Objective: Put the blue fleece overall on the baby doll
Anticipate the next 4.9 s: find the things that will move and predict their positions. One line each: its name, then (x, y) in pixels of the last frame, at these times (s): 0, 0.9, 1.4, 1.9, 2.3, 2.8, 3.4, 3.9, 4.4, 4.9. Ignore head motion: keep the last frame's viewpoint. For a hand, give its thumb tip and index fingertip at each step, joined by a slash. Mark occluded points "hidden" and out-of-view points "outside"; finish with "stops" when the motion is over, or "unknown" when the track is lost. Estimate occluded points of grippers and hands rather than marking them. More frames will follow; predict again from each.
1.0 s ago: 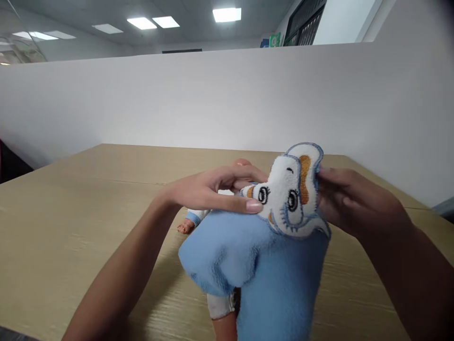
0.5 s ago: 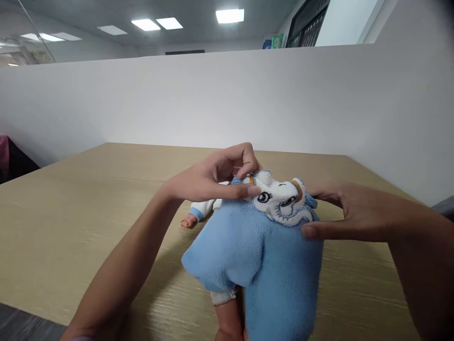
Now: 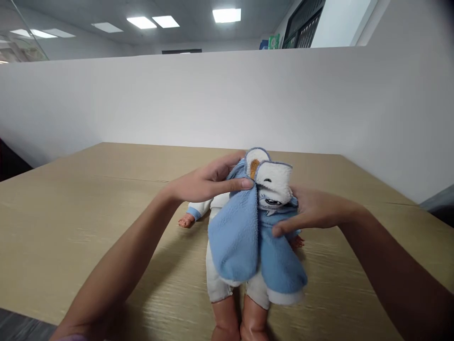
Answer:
blue fleece overall: (255, 227) (263, 231) (265, 232) (258, 217) (259, 285) (250, 299) (236, 297) (240, 303) (245, 292) (244, 278)
left hand: (254, 184)/(264, 173) (248, 214)/(244, 209) (253, 203)/(240, 212) (236, 205)/(227, 209) (242, 309)/(230, 272) (222, 268)/(225, 267) (215, 287)/(212, 288) (220, 290)/(222, 283) (218, 279)/(218, 256) (210, 268)/(213, 246)
right hand: (275, 230)/(252, 191) (275, 248)/(245, 202) (291, 264)/(237, 212) (265, 235)/(237, 193) (261, 295)/(252, 278) (242, 284)/(231, 262) (237, 302)/(233, 301) (235, 296)/(224, 287) (239, 309)/(230, 291) (241, 286)/(237, 270)

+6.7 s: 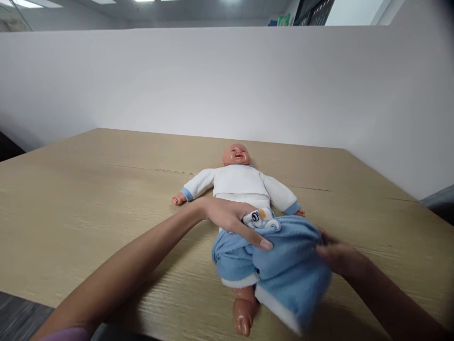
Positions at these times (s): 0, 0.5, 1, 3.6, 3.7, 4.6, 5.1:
blue fleece overall: (273, 258) (280, 267) (271, 253) (272, 263) (270, 266) (250, 245) (246, 243)
left hand: (271, 261)/(264, 256) (272, 256)/(262, 253) (274, 253)/(273, 247) (271, 280)/(273, 245) (262, 273)/(266, 250) (231, 225)/(223, 214) (220, 213)/(228, 206)
right hand: (311, 252)/(268, 235) (338, 290)/(267, 249) unknown

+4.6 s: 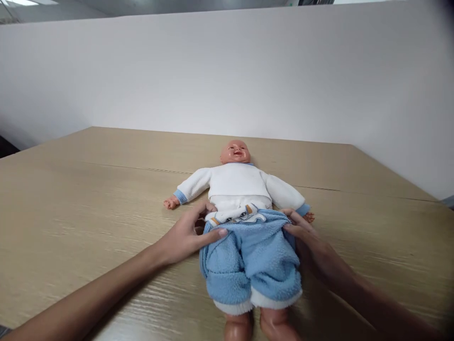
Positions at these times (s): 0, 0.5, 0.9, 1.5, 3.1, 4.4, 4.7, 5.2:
blue fleece overall: (250, 254) (244, 251) (245, 249) (243, 230) (229, 237) (230, 235) (231, 239) (231, 242)
baby doll: (240, 201) (240, 201) (240, 201) (236, 202) (231, 212) stops
left hand: (227, 231)/(218, 217) (215, 217)/(224, 208) (213, 210)/(213, 210) (214, 193)/(217, 196) (203, 190)/(202, 197) (208, 199)/(202, 202) (198, 197)/(199, 193) (205, 186)/(209, 190)
right hand: (281, 220)/(276, 218) (276, 225)/(264, 216) (283, 228)/(277, 225) (266, 196)/(259, 195) unknown

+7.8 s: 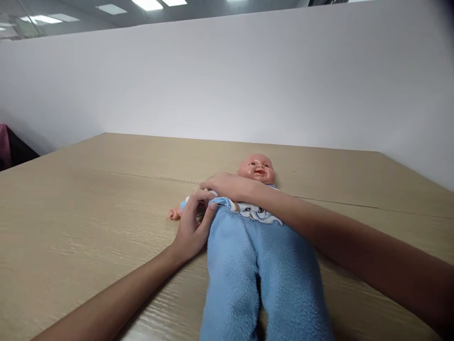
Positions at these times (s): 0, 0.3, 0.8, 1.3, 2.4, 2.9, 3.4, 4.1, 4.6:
left hand: (214, 202)/(215, 201) (216, 206)/(216, 207) (206, 214)/(210, 209) (206, 190)/(204, 194) (229, 182)/(222, 186) (237, 181)/(229, 181) (237, 184)/(232, 182) (246, 183)/(238, 182) (248, 178)/(247, 180)
right hand: (210, 198)/(205, 198) (211, 182)/(209, 178) (231, 185)/(217, 179) (227, 201)/(232, 201) (241, 196)/(245, 191) (242, 193)/(242, 189) (243, 190)/(241, 187) stops

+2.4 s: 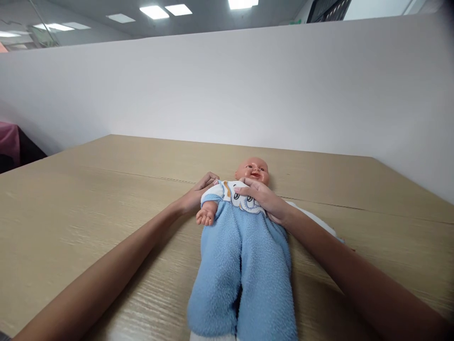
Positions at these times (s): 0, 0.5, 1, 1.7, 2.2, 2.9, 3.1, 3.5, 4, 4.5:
blue fleece overall: (245, 254) (245, 255) (245, 254) (242, 253) (242, 253) (244, 252) (244, 253) (244, 254) (242, 259) (243, 265)
left hand: (222, 181)/(217, 185) (230, 181)/(224, 181) (230, 183)/(226, 182) (239, 183)/(232, 182) (241, 179)/(241, 180) (221, 197)/(225, 189) (220, 198)/(227, 189) (220, 197)/(225, 188) (278, 207)/(277, 197) (296, 208)/(299, 206)
right hand: (232, 194)/(237, 190) (234, 191)/(234, 187) (234, 188)/(234, 186) (236, 186)/(235, 185) (235, 186)/(235, 186) (242, 192)/(249, 195) (241, 193)/(249, 198) (270, 200)/(275, 193) (324, 258)/(325, 236) (304, 206)/(313, 190)

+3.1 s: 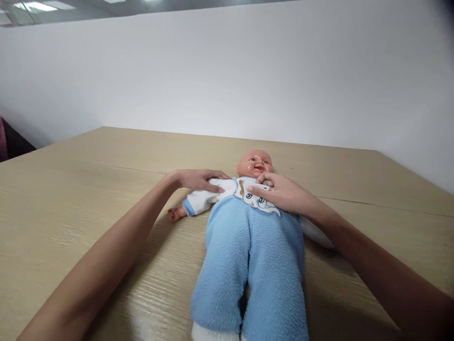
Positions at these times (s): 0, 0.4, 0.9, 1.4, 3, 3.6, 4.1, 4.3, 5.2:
blue fleece overall: (252, 251) (252, 252) (250, 257) (253, 265) (251, 269) (251, 260) (248, 253) (247, 256) (249, 260)
baby doll: (253, 218) (253, 219) (252, 220) (254, 224) (254, 228) (254, 221) (251, 218) (251, 220) (255, 222)
left hand: (225, 193)/(231, 184) (225, 192)/(229, 183) (288, 202)/(286, 192) (312, 204)/(313, 201) (289, 192)/(279, 194) (277, 183)/(280, 180) (274, 184)/(276, 178) (278, 185)/(277, 181) (288, 184)/(284, 184)
right hand: (248, 187)/(256, 193) (280, 195)/(283, 188) (335, 255)/(335, 231) (318, 201)/(326, 184) unknown

